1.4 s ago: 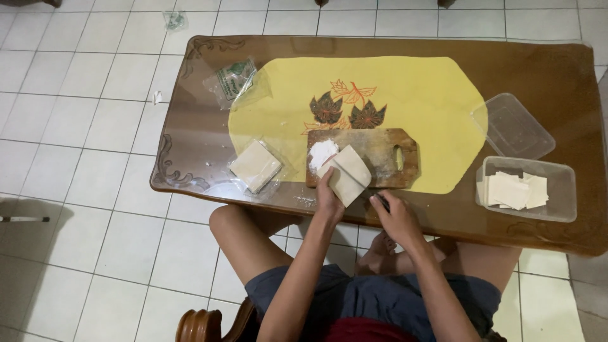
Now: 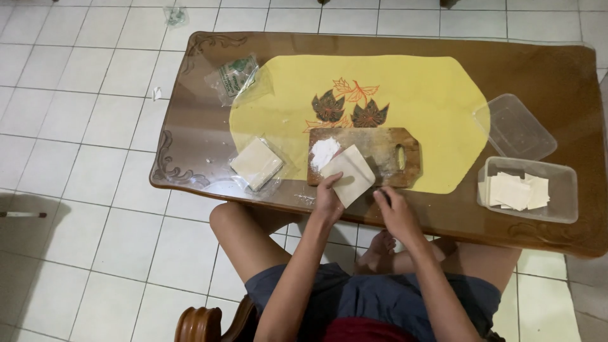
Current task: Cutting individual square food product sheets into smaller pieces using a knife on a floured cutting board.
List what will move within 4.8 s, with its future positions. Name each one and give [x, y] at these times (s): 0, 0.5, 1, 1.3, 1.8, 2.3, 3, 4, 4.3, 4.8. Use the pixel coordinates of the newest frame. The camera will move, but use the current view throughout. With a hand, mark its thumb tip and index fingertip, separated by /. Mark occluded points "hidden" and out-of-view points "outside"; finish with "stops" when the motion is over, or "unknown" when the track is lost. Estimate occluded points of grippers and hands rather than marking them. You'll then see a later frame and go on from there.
black-handled knife: [375, 188] [376, 178] [374, 182] [376, 180] [385, 181] [386, 178] [376, 188] [362, 193] [376, 181] [375, 181]
left hand: [344, 166]/[348, 160] [346, 162]/[338, 147] [349, 179]/[331, 143] [352, 173]/[337, 144] [355, 177]/[343, 145] [355, 175]/[338, 144] [332, 159]/[327, 149] [334, 163]/[329, 147] [331, 160]/[327, 148] [335, 165]/[334, 150]
right hand: [375, 190]/[376, 191] [382, 189]/[380, 191] [381, 193]/[373, 199] [385, 193]/[378, 198] [386, 192]/[380, 196] [392, 188]/[385, 193] [378, 193]/[378, 193] [364, 198]/[364, 196] [376, 186]/[379, 185] [373, 186]/[376, 186]

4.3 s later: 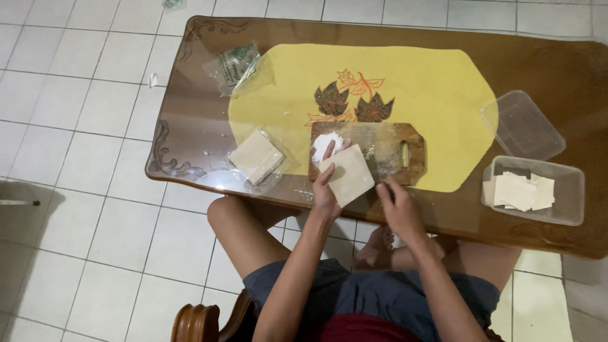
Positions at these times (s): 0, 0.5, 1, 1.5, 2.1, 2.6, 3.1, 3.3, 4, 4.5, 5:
stack of square dough wrappers: [347, 175] [349, 178] [349, 178] [342, 172] [351, 170] [346, 168] [344, 167] [345, 168] [340, 167] stops
black-handled knife: [379, 179] [378, 178] [379, 176] [372, 190] [367, 190] [386, 178] [365, 185] [377, 178] [367, 185] [370, 186] [385, 180]
left hand: [334, 156]/[329, 142] [337, 160]/[336, 145] [340, 161]/[339, 148] [328, 162]/[327, 140] [341, 172]/[351, 166] [335, 169]/[345, 167] [334, 168]/[345, 166] [335, 166]/[346, 164] [333, 169]/[340, 164] [334, 170]/[337, 163] [332, 164]/[329, 156]
right hand: [380, 183]/[382, 183] [376, 183]/[379, 183] [379, 183]/[379, 184] [377, 194]/[373, 196] [372, 198]/[371, 196] [387, 185]/[386, 186] [371, 193]/[371, 192] [379, 185]/[381, 185] [368, 189]/[368, 188] [371, 192]/[368, 195] [384, 190]/[380, 191]

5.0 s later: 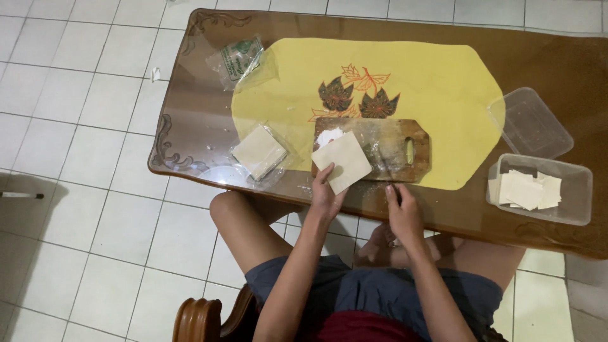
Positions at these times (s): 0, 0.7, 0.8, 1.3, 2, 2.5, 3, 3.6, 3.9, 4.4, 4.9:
stack of square dough wrappers: [342, 161] [346, 161] [348, 162] [350, 162] [351, 162] [354, 163] [359, 167] [356, 167] [357, 165] [370, 160] [354, 168]
black-handled knife: [389, 178] [378, 182] [377, 182] [367, 189] [382, 182] [379, 182] [380, 178] [376, 174] [388, 161] [424, 122] [394, 157]
left hand: [336, 161]/[332, 153] [336, 161]/[335, 153] [335, 159]/[337, 155] [336, 157]/[339, 153] [335, 157]/[342, 153] [338, 157]/[345, 152] [343, 158]/[349, 149] [338, 157]/[343, 147] [339, 156]/[345, 147] [334, 161]/[353, 152] [345, 166]/[357, 164]
right hand: [389, 188]/[385, 189] [382, 189]/[380, 189] [381, 189]/[380, 189] [372, 194]/[373, 194] [384, 189]/[381, 194] [380, 188]/[377, 191] [382, 184]/[379, 186] [379, 182]/[381, 185] [384, 179]/[381, 176] [396, 155]/[407, 138] [386, 172]/[388, 169]

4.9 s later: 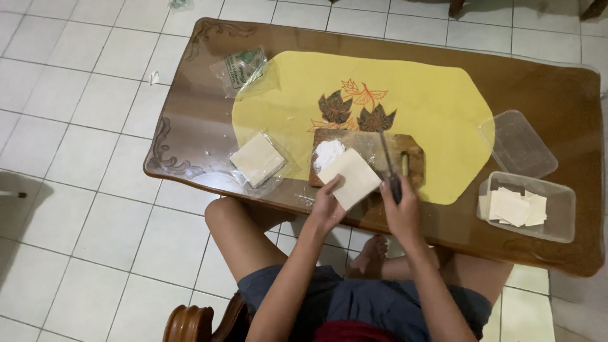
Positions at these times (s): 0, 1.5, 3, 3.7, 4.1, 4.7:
stack of square dough wrappers: [350, 179] [346, 174] [372, 176] [354, 178] [355, 180] [346, 180]
black-handled knife: [389, 169] [381, 175] [416, 152] [357, 206] [366, 202] [371, 183]
left hand: [342, 176]/[353, 175] [341, 171]/[352, 168] [346, 173]/[351, 155] [339, 162]/[353, 163] [346, 181]/[354, 169] [338, 183]/[347, 175]
right hand: [382, 183]/[383, 181] [379, 177]/[379, 180] [395, 176]/[396, 179] [366, 212]/[366, 207] [371, 208]/[370, 207] [381, 191]/[380, 196]

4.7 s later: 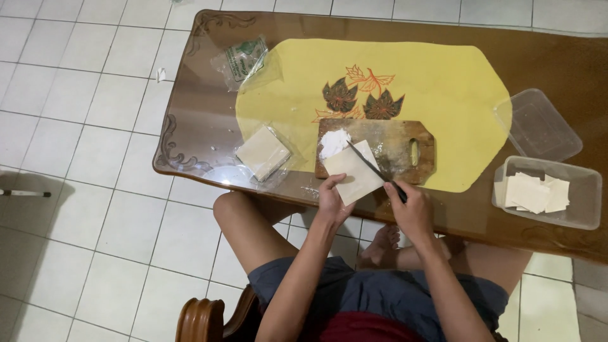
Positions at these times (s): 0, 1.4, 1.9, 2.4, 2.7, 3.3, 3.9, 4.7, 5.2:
stack of square dough wrappers: [353, 172] [350, 173] [350, 174] [351, 177] [350, 176] [349, 172] [365, 179] [381, 183] [378, 184]
black-handled knife: [379, 174] [371, 185] [376, 175] [372, 178] [362, 189] [370, 187] [397, 188] [428, 161] [410, 159]
left hand: [345, 175]/[355, 166] [344, 168]/[351, 152] [345, 176]/[352, 166] [345, 179]/[352, 170] [343, 177]/[351, 169] [339, 174]/[347, 164] [358, 180]/[365, 172] [366, 183]/[372, 173] [375, 187]/[389, 180]
right hand: [390, 182]/[388, 187] [370, 189]/[369, 194] [373, 181]/[376, 185] [377, 184]/[376, 188] [367, 193]/[366, 200] [374, 194]/[370, 198] [399, 192]/[393, 197] [401, 182]/[410, 180] [394, 173]/[407, 167]

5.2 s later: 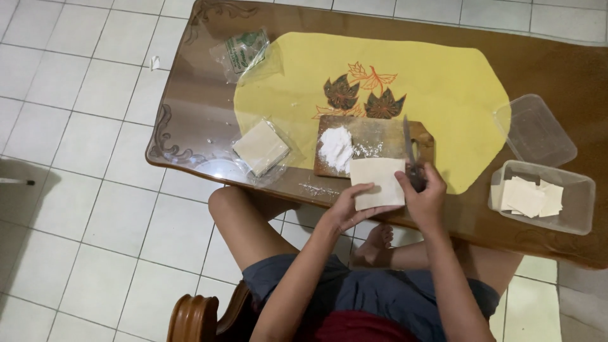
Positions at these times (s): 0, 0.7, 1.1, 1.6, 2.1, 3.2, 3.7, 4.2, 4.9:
stack of square dough wrappers: [378, 183] [346, 164] stops
black-handled knife: [411, 160] [377, 180] [377, 181] [374, 185] [372, 183] [355, 183] [373, 182] [366, 186] [376, 181]
left hand: [375, 187]/[388, 180] [352, 175]/[345, 165] [352, 178]/[345, 166] [354, 179]/[349, 167] [348, 176]/[343, 166] [347, 176]/[343, 166] [355, 172]/[348, 159] stops
right hand: [394, 173]/[408, 167] [380, 189]/[377, 190] [379, 189]/[375, 189] [375, 191]/[372, 191] [374, 187]/[369, 188] [364, 195]/[358, 193] [378, 191]/[372, 186] [370, 195]/[369, 190] [378, 192]/[374, 187]

